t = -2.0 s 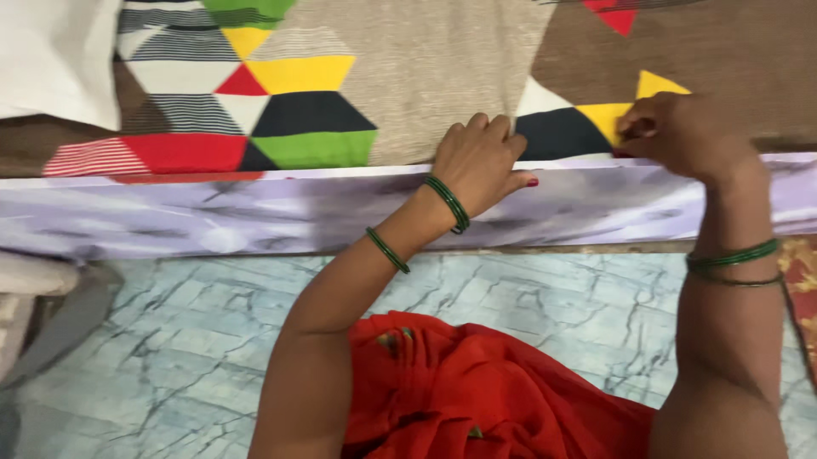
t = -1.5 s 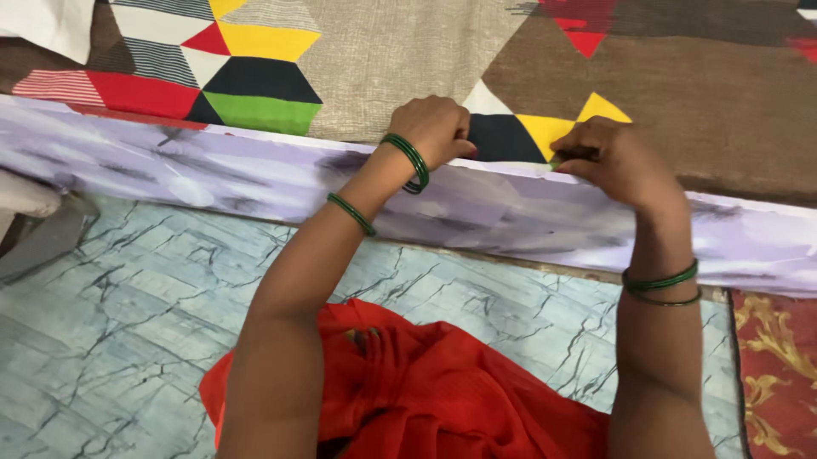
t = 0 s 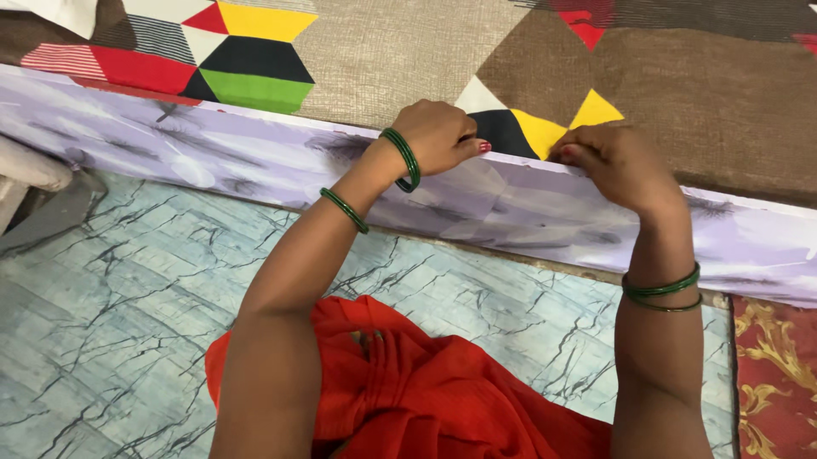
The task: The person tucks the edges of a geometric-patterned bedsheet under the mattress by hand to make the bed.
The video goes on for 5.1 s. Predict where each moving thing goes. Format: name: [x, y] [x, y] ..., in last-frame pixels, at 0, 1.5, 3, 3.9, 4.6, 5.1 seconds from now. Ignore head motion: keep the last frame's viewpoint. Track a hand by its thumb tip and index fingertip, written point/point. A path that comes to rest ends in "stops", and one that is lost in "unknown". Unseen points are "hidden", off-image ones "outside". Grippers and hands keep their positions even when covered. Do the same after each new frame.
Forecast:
geometric-patterned bedsheet: [523, 70] [566, 96] [580, 65] [664, 88] [661, 98] [646, 89]
left hand: [488, 148]/[458, 149] [510, 176]/[480, 154] [601, 215]/[612, 178] [682, 184]/[669, 165] [691, 179]/[689, 174] [727, 213]/[704, 195]
right hand: [562, 149]/[557, 149] [569, 169]/[599, 171] [615, 194]/[623, 177] [767, 197]/[774, 177] [802, 194]/[804, 185] [785, 193]/[773, 187]

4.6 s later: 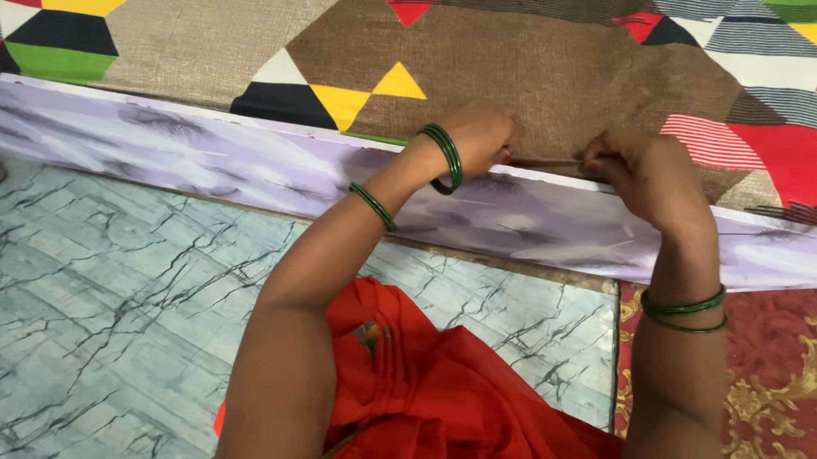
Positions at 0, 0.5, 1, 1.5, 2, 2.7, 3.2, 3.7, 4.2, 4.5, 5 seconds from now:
geometric-patterned bedsheet: [460, 70] [452, 62] [461, 56] [468, 57] [463, 58] [464, 58] [479, 59] [482, 63] [497, 73] [504, 75] [478, 72]
left hand: [506, 155]/[504, 149] [528, 187]/[518, 171] [525, 196]/[524, 168] [530, 200]/[522, 167] [531, 198]/[523, 167] [562, 188]/[555, 159] [576, 217]/[575, 184] [577, 215]/[566, 184] [579, 211]/[567, 182] [577, 215]/[565, 178] [608, 212]/[607, 183]
right hand: [588, 166]/[591, 157] [585, 167]/[581, 162] [615, 167]/[615, 161] [630, 180]/[625, 163] [638, 167]/[636, 159] [671, 173]/[676, 158] [683, 175]/[677, 170] [625, 159]/[635, 154] [654, 175]/[660, 168] [688, 183]/[693, 179] [627, 174]/[630, 171]

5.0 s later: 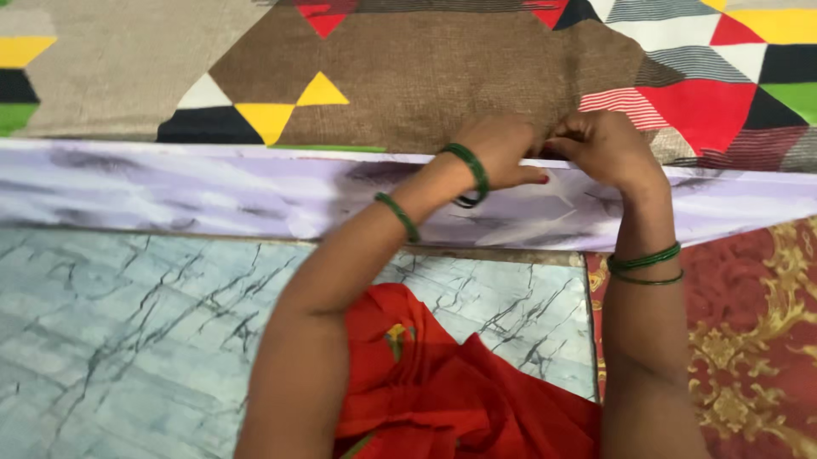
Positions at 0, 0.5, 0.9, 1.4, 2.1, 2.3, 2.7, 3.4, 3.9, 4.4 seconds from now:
geometric-patterned bedsheet: [396, 70] [398, 58] [392, 64] [394, 55] [470, 45] [491, 45] [497, 48] [485, 45] [495, 44] [495, 46]
left hand: [539, 185]/[535, 158] [552, 193]/[559, 155] [550, 190]/[560, 161] [547, 190]/[555, 164] [591, 196]/[577, 157] [605, 187]/[584, 157] [610, 182]/[595, 156] [626, 172]/[600, 151] [613, 119]/[617, 112] [629, 102]/[639, 89]
right hand: [553, 146]/[556, 143] [571, 156]/[562, 147] [573, 158]/[561, 147] [564, 157]/[561, 147] [668, 157]/[673, 133] [680, 166]/[697, 131] [673, 151]/[684, 122] [747, 130]/[760, 121] [776, 139]/[797, 130] outside

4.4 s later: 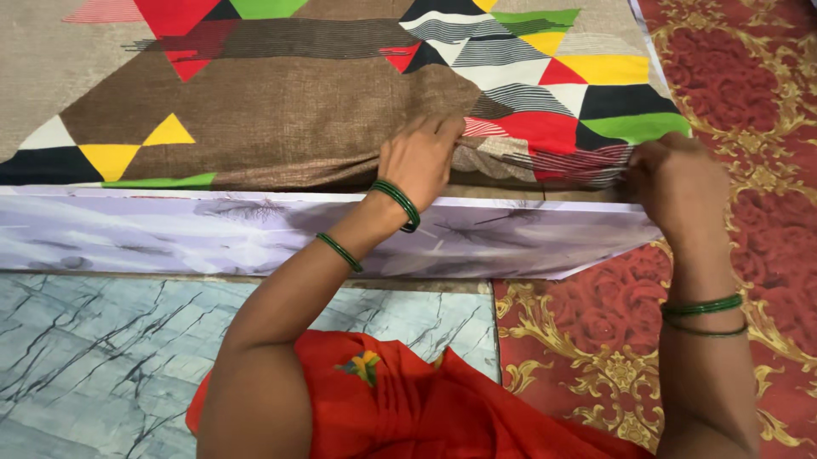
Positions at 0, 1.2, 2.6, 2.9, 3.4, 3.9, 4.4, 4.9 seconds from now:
geometric-patterned bedsheet: [325, 89] [329, 93] [327, 92] [324, 95] [322, 94] [311, 96] stops
left hand: [449, 140]/[454, 128] [471, 224]/[473, 217] [479, 219]/[488, 191] [398, 190]/[411, 180] [377, 195]/[397, 185] [381, 190]/[390, 178] [350, 163]/[359, 153] [345, 159]/[347, 153]
right hand: [634, 169]/[639, 168] [681, 195]/[677, 185] [661, 190]/[679, 169] [565, 209]/[566, 199] [577, 194]/[567, 184] [470, 206]/[471, 195] [486, 184]/[488, 175] [469, 184]/[474, 169]

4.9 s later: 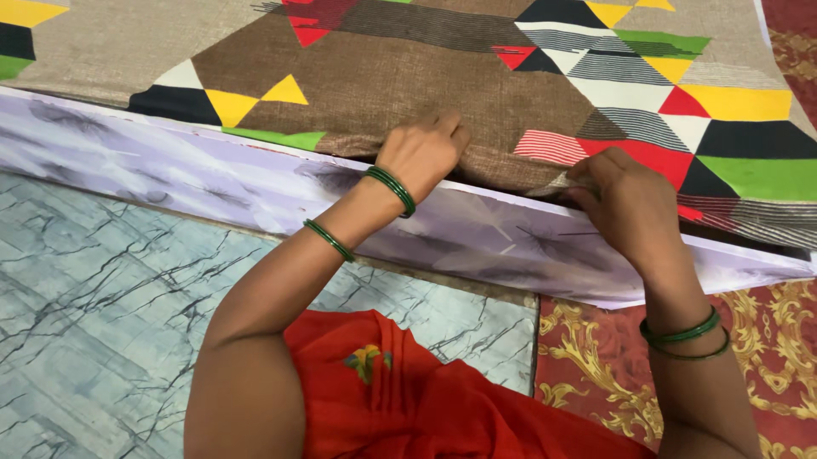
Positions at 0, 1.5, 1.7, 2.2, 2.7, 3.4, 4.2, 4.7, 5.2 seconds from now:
left hand: [450, 146]/[453, 140] [391, 163]/[393, 136] [392, 158]/[396, 132] [400, 158]/[406, 111] [416, 121]/[421, 115] [400, 129]/[410, 130] [375, 159]/[364, 155] [418, 179]/[397, 168] [377, 145]/[358, 143]
right hand: [570, 193]/[578, 178] [560, 199]/[562, 179] [558, 198]/[562, 180] [556, 197]/[562, 171] [562, 157]/[562, 160] [575, 161]/[572, 157] [562, 192]/[558, 188] [491, 178]/[477, 168] [488, 180]/[484, 170]

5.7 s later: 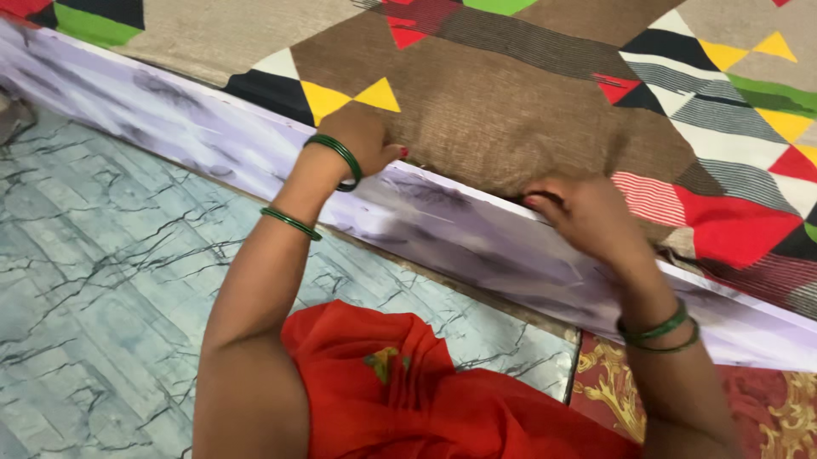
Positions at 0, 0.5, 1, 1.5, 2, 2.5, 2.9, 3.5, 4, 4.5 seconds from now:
geometric-patterned bedsheet: [511, 102] [479, 92] [479, 90] [495, 88] [497, 86] stops
left hand: [407, 150]/[381, 148] [388, 161]/[377, 147] [355, 142]/[334, 134] [453, 213]/[443, 183] [508, 198]/[492, 186] [500, 197]/[500, 171] [503, 172]/[506, 151] [493, 175]/[498, 167] [498, 205]/[490, 200] [572, 230]/[564, 214]
right hand: [527, 204]/[527, 192] [408, 193]/[428, 178] [411, 193]/[434, 183] [494, 215]/[513, 191] [546, 212]/[546, 198] [549, 200]/[559, 184] [550, 198]/[534, 192] [562, 208]/[575, 196] [569, 221]/[566, 217] [606, 236]/[598, 228]

